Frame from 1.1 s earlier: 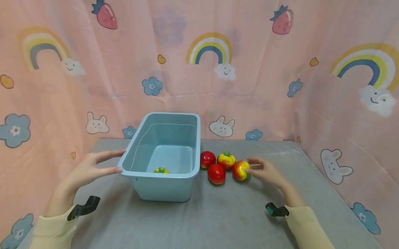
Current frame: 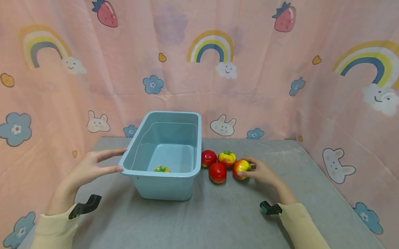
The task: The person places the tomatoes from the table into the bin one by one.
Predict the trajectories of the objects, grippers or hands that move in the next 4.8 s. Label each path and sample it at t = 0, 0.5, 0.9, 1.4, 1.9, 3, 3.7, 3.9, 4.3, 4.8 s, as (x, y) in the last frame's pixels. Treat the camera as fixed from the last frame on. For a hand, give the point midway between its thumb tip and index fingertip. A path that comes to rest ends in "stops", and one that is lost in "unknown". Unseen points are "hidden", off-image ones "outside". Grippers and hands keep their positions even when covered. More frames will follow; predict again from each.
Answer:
red and yellow tomato: (242, 169) (242, 169) (242, 170) (242, 170) (243, 169) (248, 164) (249, 156) (247, 154) (244, 150) (240, 145)
right hand: (245, 165) (245, 165) (245, 166) (245, 165) (247, 165) (252, 160) (252, 152) (250, 150) (248, 145) (243, 141)

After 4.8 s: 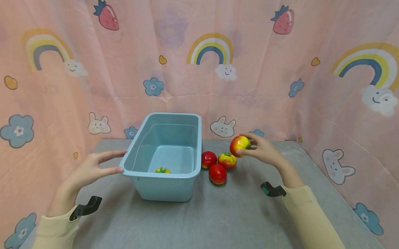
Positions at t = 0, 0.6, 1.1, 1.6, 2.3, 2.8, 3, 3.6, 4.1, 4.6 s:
red and yellow tomato: (240, 146) (231, 140) (223, 137) (215, 133) (201, 130) (192, 128) (188, 126) (177, 125) (171, 126) (168, 126)
right hand: (243, 142) (234, 137) (226, 134) (219, 131) (206, 127) (196, 125) (192, 124) (181, 123) (175, 123) (172, 124)

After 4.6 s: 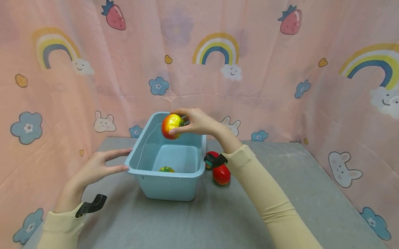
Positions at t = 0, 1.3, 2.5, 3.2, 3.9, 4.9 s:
red and yellow tomato: (173, 126) (170, 148) stops
right hand: (177, 123) (197, 129) (217, 142) (222, 150) (227, 157) (233, 166)

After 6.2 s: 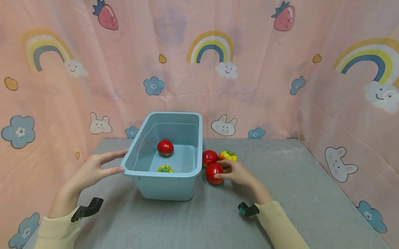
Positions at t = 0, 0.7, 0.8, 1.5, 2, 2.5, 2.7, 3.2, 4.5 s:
red tomato: (215, 174) (214, 174) (215, 174) (215, 174) (215, 174) (218, 172) (218, 171) (219, 167) (224, 161)
right hand: (221, 169) (221, 170) (221, 170) (221, 170) (221, 169) (224, 167) (225, 166) (227, 164) (231, 157)

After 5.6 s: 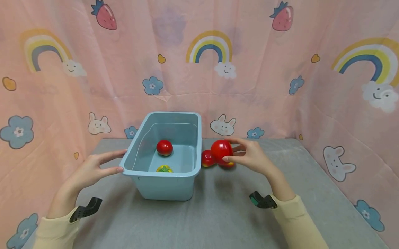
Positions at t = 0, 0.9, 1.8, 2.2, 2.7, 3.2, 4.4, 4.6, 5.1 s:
red tomato: (222, 152) (219, 143) (207, 135) (200, 131) (196, 128) (190, 124) (176, 124) (174, 124) (172, 126)
right hand: (230, 149) (227, 141) (215, 133) (209, 129) (205, 126) (199, 122) (184, 120) (182, 120) (180, 121)

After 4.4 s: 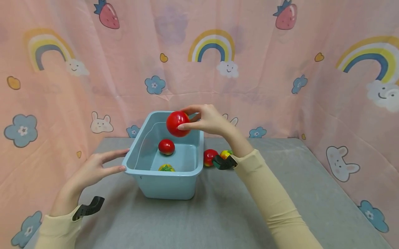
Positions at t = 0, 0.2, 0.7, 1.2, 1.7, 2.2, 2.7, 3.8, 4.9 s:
red tomato: (178, 124) (176, 123) (174, 125) (173, 127) (184, 148) stops
right hand: (186, 119) (185, 119) (182, 121) (181, 121) (185, 123) (191, 125) (198, 129) (213, 133) (225, 139)

